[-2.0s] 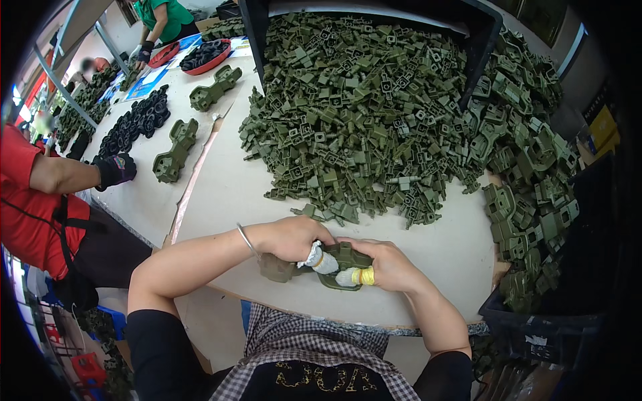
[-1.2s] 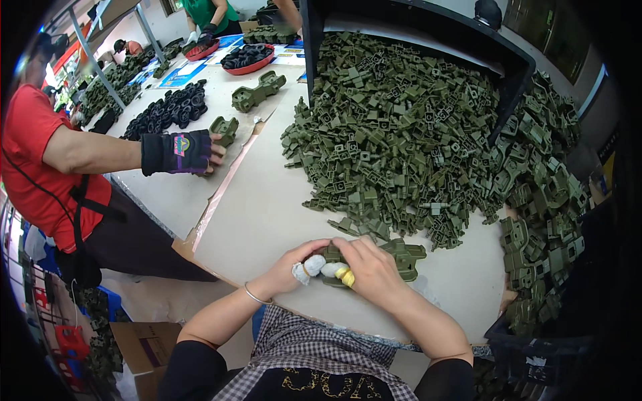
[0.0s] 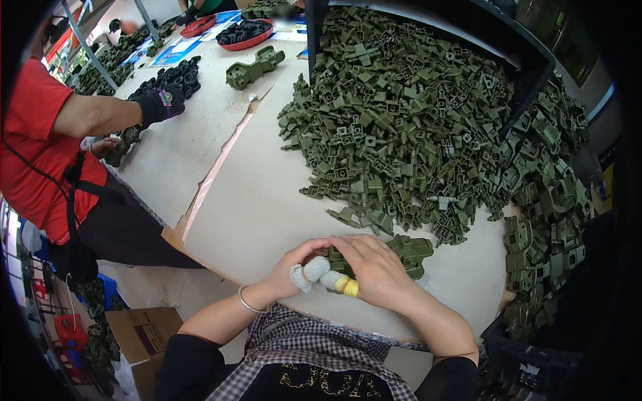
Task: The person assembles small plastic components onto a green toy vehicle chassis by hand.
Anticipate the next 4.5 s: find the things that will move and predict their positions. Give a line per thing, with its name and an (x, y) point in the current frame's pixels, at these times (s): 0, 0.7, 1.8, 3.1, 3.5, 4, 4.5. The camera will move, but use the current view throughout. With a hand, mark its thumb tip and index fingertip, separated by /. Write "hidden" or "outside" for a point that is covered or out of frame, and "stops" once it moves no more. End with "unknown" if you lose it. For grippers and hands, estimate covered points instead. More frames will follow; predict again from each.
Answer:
green toy vehicle assembly: (377, 258) (375, 256) (193, 144) stops
green toy vehicle chassis: hidden hidden (512, 196) (314, 280) (312, 300) (329, 303) (348, 329)
green toy vehicle body shell: hidden hidden (521, 191) (479, 276) (473, 276) stops
small green plastic component: hidden hidden hidden hidden (418, 207) (363, 273) hidden
left hand: (326, 272)/(330, 241) (328, 268)/(331, 240) (275, 206)/(289, 195) (296, 244)/(320, 236) (301, 261)/(336, 271) (339, 291)/(352, 263) (346, 332)/(366, 299)
right hand: (337, 279)/(339, 233) (340, 273)/(344, 236) (515, 221)/(523, 215) (456, 257)/(482, 233) (409, 227)/(417, 208) (371, 289)/(377, 276) (377, 328)/(368, 316)

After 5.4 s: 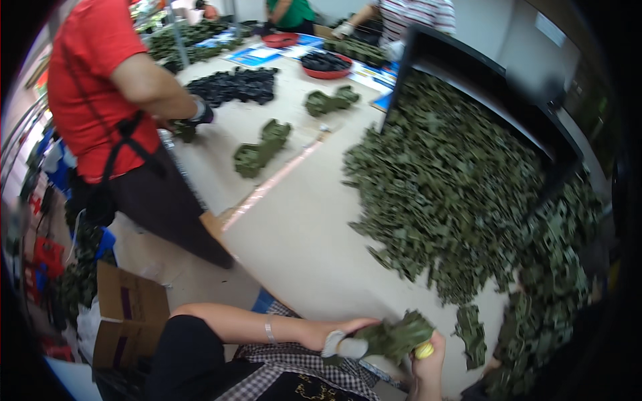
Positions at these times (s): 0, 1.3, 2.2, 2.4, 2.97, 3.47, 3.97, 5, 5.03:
green toy vehicle chassis: (389, 341) (397, 350) (406, 342) (410, 331) (343, 297) (361, 300) (357, 297) (367, 323) (366, 323)
green toy vehicle body shell: (470, 336) (470, 336) (470, 336) (470, 336) (471, 337) (420, 326) (370, 307) (372, 316) (371, 316)
left hand: (355, 355)/(381, 319) (361, 362)/(383, 321) (371, 354)/(387, 320) (365, 344)/(386, 306) (324, 281)/(360, 280) (336, 274)/(375, 278) (358, 299)/(377, 279) (370, 317)/(379, 297) (370, 315)/(379, 296)
right hand: (409, 338)/(408, 333) (362, 352)/(363, 333) (360, 345)/(363, 327) (371, 344)/(375, 330) (459, 355)/(491, 340) (396, 354)/(435, 331) (346, 347)/(395, 312) (372, 319)/(410, 289) (372, 317)/(410, 288)

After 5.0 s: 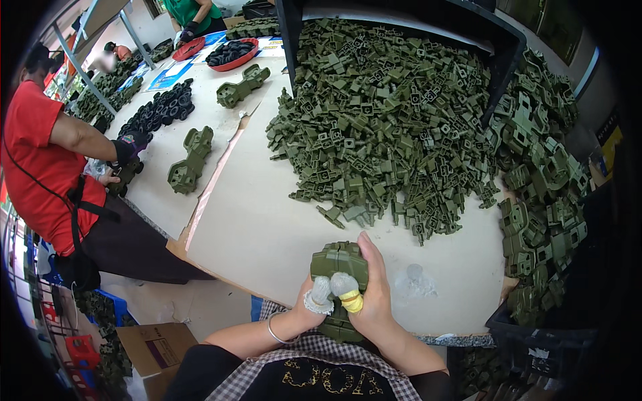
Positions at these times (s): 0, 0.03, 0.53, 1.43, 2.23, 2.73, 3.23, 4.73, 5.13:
green toy vehicle chassis: (336, 289) (335, 289) (299, 262) (344, 268) (359, 256) (359, 254) (319, 242) (211, 148) (211, 148)
green toy vehicle body shell: (340, 279) (339, 279) (305, 254) (348, 263) (363, 251) (362, 250) (323, 237) (211, 139) (211, 139)
green toy vehicle chassis: hidden hidden hidden hidden hidden hidden hidden (363, 306) (349, 305)
green toy vehicle body shell: hidden hidden hidden hidden hidden hidden hidden (381, 289) (412, 295)
left hand: (339, 280)/(342, 256) (338, 279)/(342, 256) (265, 248)/(301, 223) (350, 268)/(353, 251) (312, 258)/(318, 232) (318, 267)/(320, 241) (274, 238)/(278, 223) (361, 308)/(362, 263) (348, 298)/(347, 264)
right hand: (336, 283)/(362, 239) (336, 281)/(362, 237) (353, 299)/(351, 259) (372, 279)/(367, 245) (328, 262)/(325, 238) (329, 270)/(332, 241) (363, 263)/(379, 220) (371, 291)/(396, 251) (417, 282)/(442, 247)

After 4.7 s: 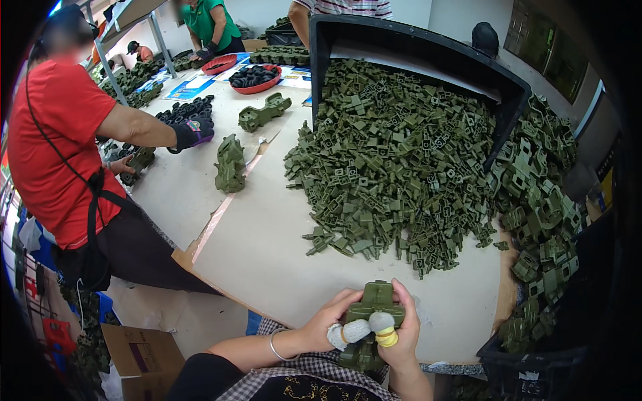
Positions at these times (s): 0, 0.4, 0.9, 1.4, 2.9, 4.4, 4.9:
green toy vehicle chassis: (363, 329) (350, 328) (320, 320) (331, 319) (353, 359) (352, 372) (357, 359)
green toy vehicle body shell: (379, 316) (408, 322) (471, 294) stops
small green plastic component: hidden hidden (428, 265) (361, 310) hidden hidden hidden
left hand: (361, 331)/(364, 290) (349, 322)/(350, 290) (305, 283)/(341, 301) (335, 324)/(349, 292) (338, 376)/(340, 356) (332, 383)/(331, 365) (335, 371)/(333, 349)
right hand: (372, 315)/(398, 280) (414, 309)/(439, 277) (417, 281)/(425, 272) (374, 326)/(371, 313) (362, 358)/(364, 345) (366, 354)/(361, 346) (359, 356)/(362, 345)

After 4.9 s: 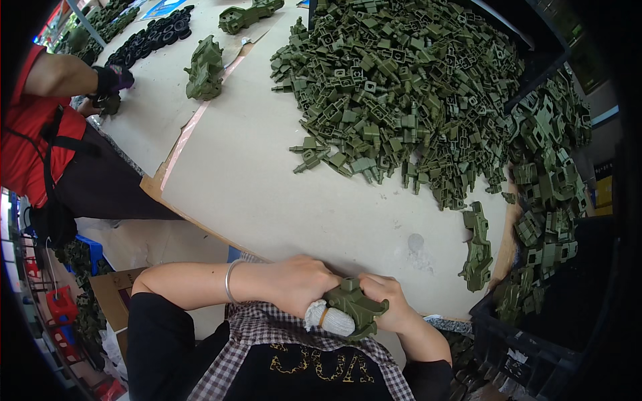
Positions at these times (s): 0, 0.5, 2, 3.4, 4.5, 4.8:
green toy vehicle chassis: (351, 309) (356, 248) (393, 281) (352, 219) (320, 227) (321, 220)
green toy vehicle body shell: (475, 247) (475, 247) (475, 247) (475, 247) (335, 230) (329, 214)
left hand: (326, 323)/(325, 294) (316, 282)/(331, 242) (350, 314)/(363, 254) (301, 243)/(324, 194) (305, 226)/(329, 196) (305, 210)/(328, 191)
right hand: (354, 305)/(358, 293) (394, 278)/(389, 254) (348, 272)/(338, 254) (333, 277)/(340, 253) (330, 286)/(381, 243) (328, 274)/(376, 237)

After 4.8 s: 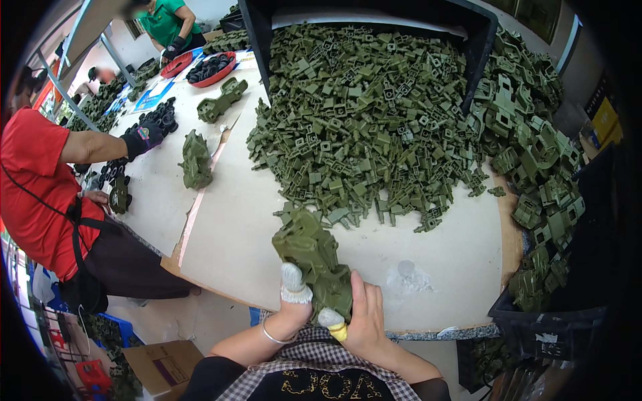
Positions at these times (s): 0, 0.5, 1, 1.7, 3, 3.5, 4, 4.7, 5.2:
green toy vehicle chassis: (308, 269) (311, 258) (311, 260) (311, 265) (313, 257) (292, 263) (319, 277) (320, 286) (321, 287)
green toy vehicle body shell: (317, 263) (319, 252) (318, 254) (319, 259) (320, 251) (293, 274) (323, 273) (324, 282) (325, 283)
left hand: (291, 263)/(311, 244) (307, 257)/(317, 243) (299, 255)/(315, 238) (286, 258)/(315, 239) (308, 259)/(323, 244) (288, 259)/(299, 232) (343, 283)/(352, 255) (333, 288)/(336, 267) (335, 287)/(338, 266)
right hand: (326, 313)/(358, 272) (328, 306)/(354, 260) (327, 308)/(354, 261) (333, 313)/(360, 259) (332, 305)/(356, 255) (329, 306)/(333, 262) (351, 296)/(354, 256) (349, 300)/(346, 261) (352, 297)/(356, 255)

